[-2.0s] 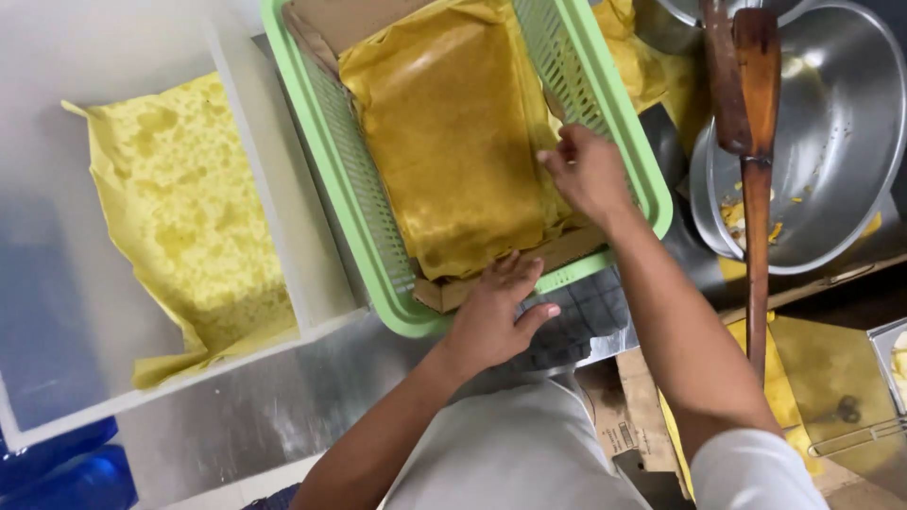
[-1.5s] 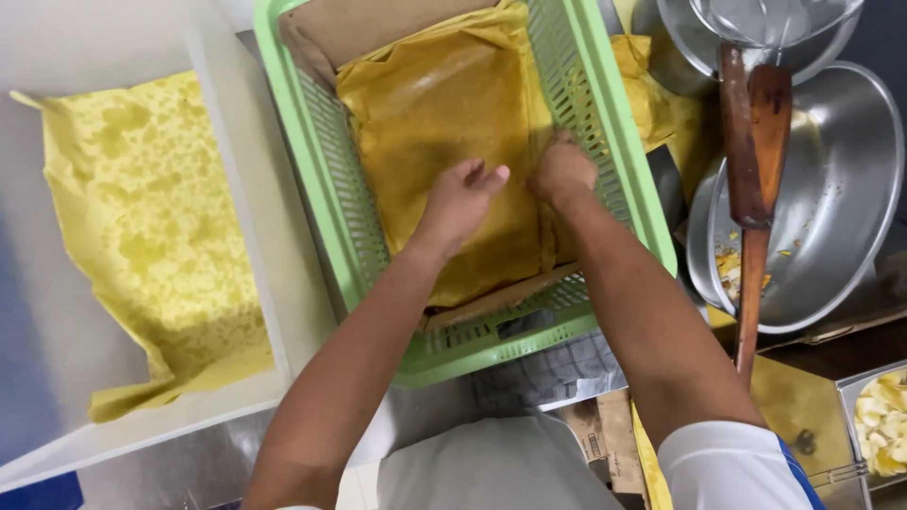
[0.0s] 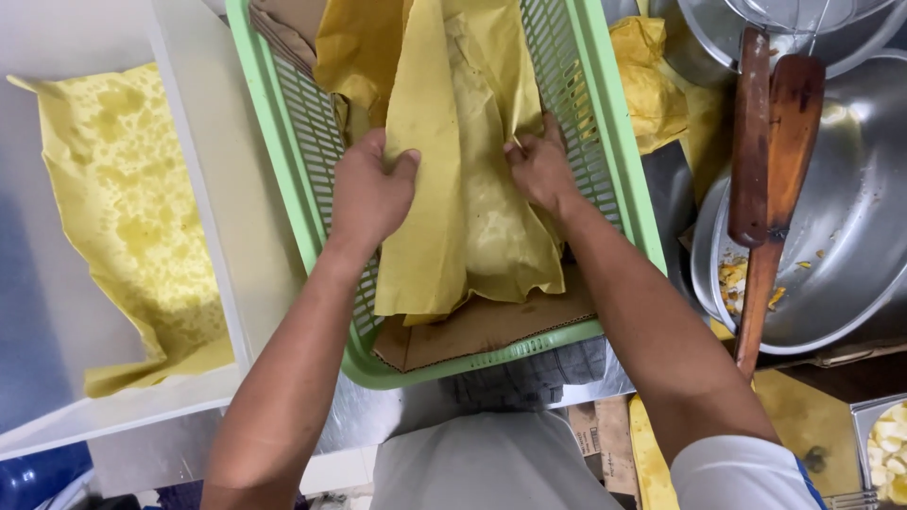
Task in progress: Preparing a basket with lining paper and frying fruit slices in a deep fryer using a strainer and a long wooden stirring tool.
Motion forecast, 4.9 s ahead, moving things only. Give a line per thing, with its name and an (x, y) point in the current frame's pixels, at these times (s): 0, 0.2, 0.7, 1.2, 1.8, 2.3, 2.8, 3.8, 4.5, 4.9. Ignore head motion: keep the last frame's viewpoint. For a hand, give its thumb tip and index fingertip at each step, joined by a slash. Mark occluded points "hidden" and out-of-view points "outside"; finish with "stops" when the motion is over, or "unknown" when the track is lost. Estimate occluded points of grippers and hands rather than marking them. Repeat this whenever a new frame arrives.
dark oil-soaked yellow paper: (354, 57) (355, 53) (328, 4) outside hidden hidden hidden hidden hidden hidden
plain pale yellow paper sheet: (517, 99) (513, 91) (515, 109) (508, 37) (833, 7) (644, 99) (454, 138) (453, 168) (459, 168) (465, 166)
lightly stained pale yellow paper sheet: (422, 177) (425, 172) (396, 160) (380, 181) (462, 149) (409, 186) hidden hidden hidden hidden
left hand: (416, 155)/(420, 152) (421, 151)/(425, 148) (386, 165)/(365, 187) (369, 157)/(369, 160) (377, 173)/(378, 176) (400, 167)/(362, 149) (388, 195)/(326, 142) (459, 284)/(441, 241) (445, 233)/(435, 207) (404, 211)/(368, 176)
right hand: (503, 141)/(509, 141) (506, 119)/(518, 120) (489, 40)/outside outside outside outside (451, 124)/(454, 52) (391, 115)/(397, 57) (466, 173)/(462, 125) (430, 293)/(438, 295)

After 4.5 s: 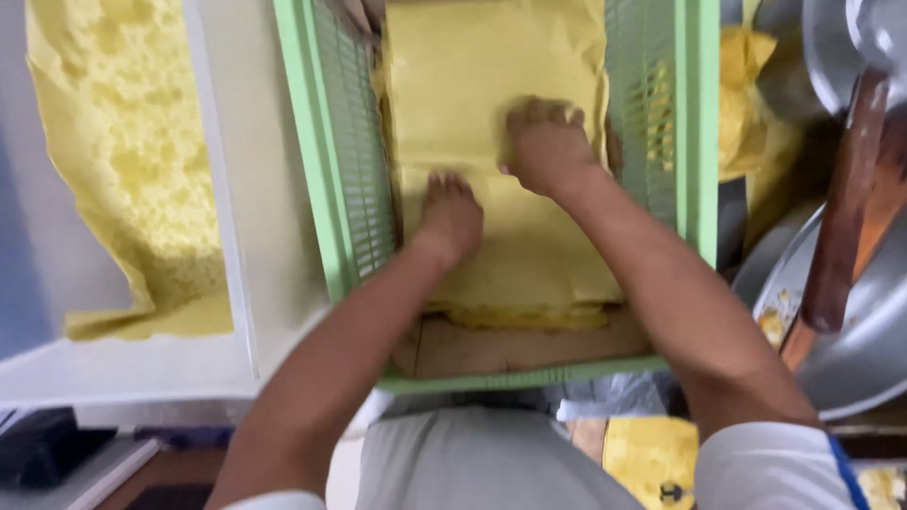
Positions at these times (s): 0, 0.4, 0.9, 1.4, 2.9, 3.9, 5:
green plastic basket: (503, 163) (503, 163) (503, 163) (503, 163) (503, 163) (506, 202) (93, 311)
translucent white plastic bin: (142, 191) (142, 191) (142, 191) (142, 191) (142, 191) (98, 263) (24, 456)
oil-spotted yellow paper: (139, 163) (139, 163) (139, 163) (139, 163) (139, 163) (139, 163) (218, 152)
plain pale yellow paper sheet: (499, 156) (508, 159) (517, 172) (512, 179) (496, 166) stops
small fried fruit chip: hidden hidden (449, 235) (465, 227) (858, 391) hidden hidden
left hand: (471, 226)/(465, 194) (435, 200)/(401, 152) (403, 205)/(414, 207) (447, 231)/(463, 210) (462, 299)/(435, 297) (87, 308)/(63, 294) (122, 225)/(125, 221)
right hand: (509, 168)/(515, 112) (448, 293)/(455, 295) (561, 166)/(594, 195) (563, 184)/(585, 215) (864, 395)/(884, 389) (544, 390)/(552, 363) (319, 179)/(339, 176)

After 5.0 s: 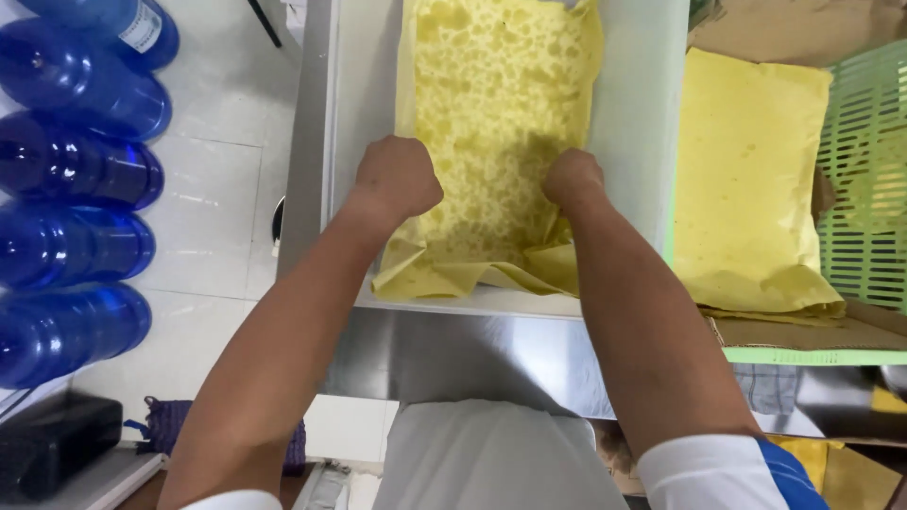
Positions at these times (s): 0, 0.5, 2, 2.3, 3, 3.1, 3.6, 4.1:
oil-spotted yellow paper: (493, 142) (496, 141) (830, 225) (630, 212) (505, 166) (497, 133) (492, 118) (499, 131)
left hand: (425, 184)/(412, 183) (414, 165)/(406, 162) unknown
right hand: (553, 181)/(563, 183) (570, 143)/(574, 136) (789, 290)/(796, 275) (885, 293)/(891, 264) (679, 117)/(674, 123) (636, 104)/(637, 109) (566, 139)/(586, 119) (510, 180)/(524, 124)

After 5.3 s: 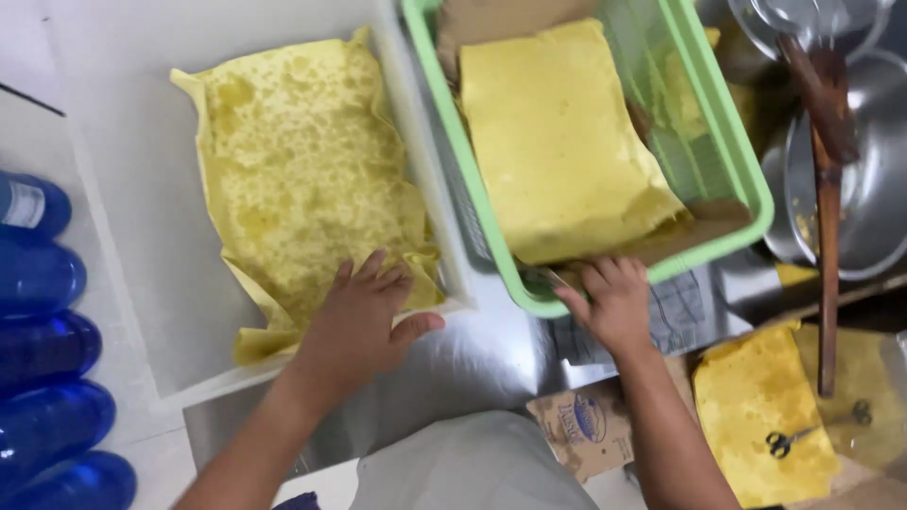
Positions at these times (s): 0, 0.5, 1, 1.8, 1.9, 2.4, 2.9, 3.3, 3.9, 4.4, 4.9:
green plastic basket: (588, 135) (602, 137) (580, 152) stops
translucent white plastic bin: (262, 184) (282, 236) (296, 222) (294, 224) (301, 225) (431, 284) stops
gray checkered cloth: (659, 315) (659, 315) (627, 338) (465, 374) (447, 389) (687, 257) (620, 274) stops
left hand: (439, 312)/(409, 288) (476, 361)/(444, 334) (492, 355)/(463, 305) (497, 322)/(471, 284) (498, 325)/(476, 284) (520, 342)/(482, 287) (604, 420)/(620, 382) (655, 340)/(654, 293) (604, 323)/(602, 268) (613, 325)/(603, 272) (689, 367)/(662, 293)
right hand: (549, 291)/(566, 265) (534, 258)/(563, 249) (571, 331)/(608, 291) (459, 431)/(451, 408) (446, 442)/(432, 423) (605, 272)/(630, 247) outside outside outside/(900, 463) (897, 464)/outside (855, 368)/(861, 341)

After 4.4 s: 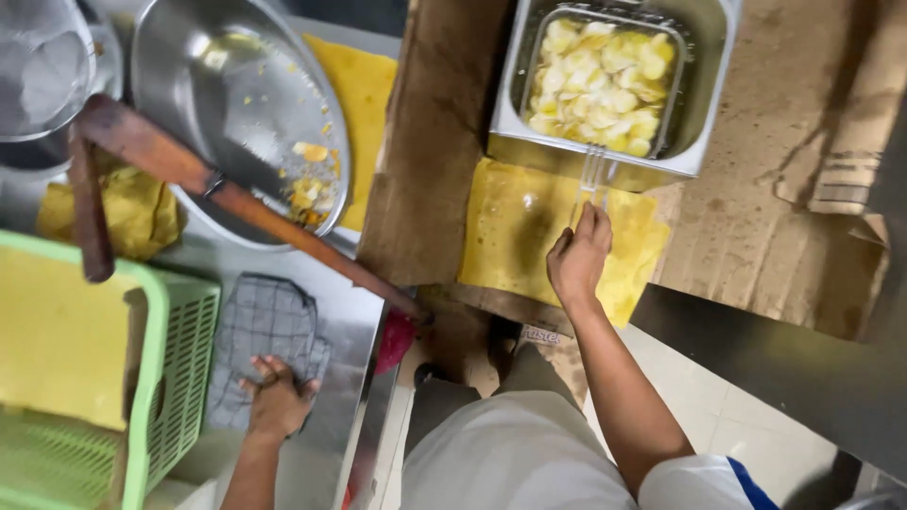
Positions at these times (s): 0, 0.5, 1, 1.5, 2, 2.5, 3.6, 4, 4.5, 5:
strainer with long wooden handle: (213, 184) (212, 193) (524, 196) (707, 269) (744, 266) (722, 264) (733, 269) (734, 264) (713, 249) (714, 247)
left hand: (315, 381)/(268, 361) (320, 397)/(262, 366) (336, 390)/(266, 361) (376, 361)/(327, 337) (437, 409)/(427, 408) (429, 390)/(432, 388) (428, 392)/(430, 388) (428, 389)/(427, 385) (425, 398)/(427, 396) (423, 393)/(424, 387)
right hand: (562, 233)/(570, 215) (345, 308)/(345, 269) (601, 403)/(595, 365) (790, 458)/(799, 412) (814, 466)/(834, 415) (772, 464)/(792, 416) (756, 469)/(781, 426) (733, 457)/(722, 418) (716, 429)/(706, 399) (715, 419)/(703, 399)

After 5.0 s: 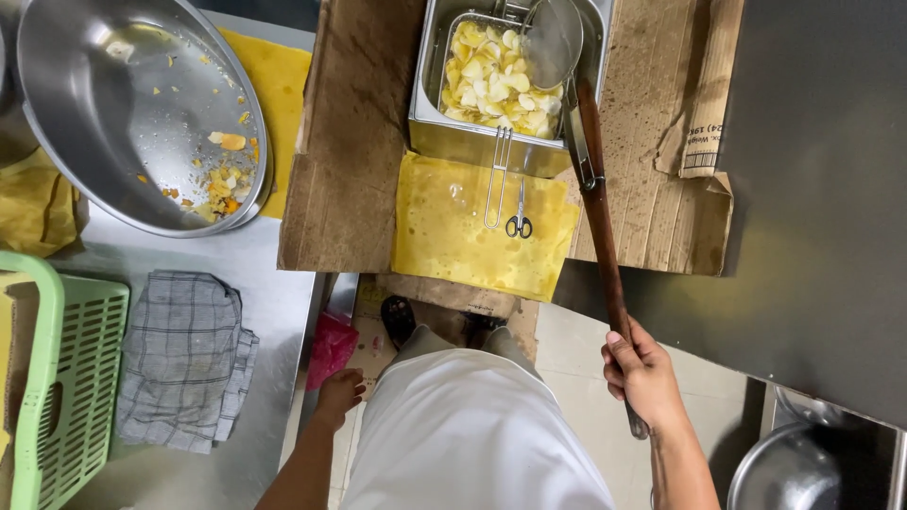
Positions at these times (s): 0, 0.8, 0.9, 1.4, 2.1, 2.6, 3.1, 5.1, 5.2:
strainer with long wooden handle: (592, 184) (583, 189) (591, 191) (595, 213) (416, 221) (248, 131) (416, 215) hidden (400, 204)
left hand: (361, 375)/(362, 370) (363, 371)/(364, 370) (363, 371)/(364, 371) (367, 367)/(368, 362) (360, 367)/(369, 368) (253, 326)/(251, 315) (210, 320)/(234, 323) stops
right hand: (612, 336)/(602, 322) (631, 341)/(620, 336) (635, 350)/(624, 345) (628, 382)/(609, 361) (586, 391)/(573, 336) (414, 279)/(411, 237) (553, 333)/(553, 317) unknown

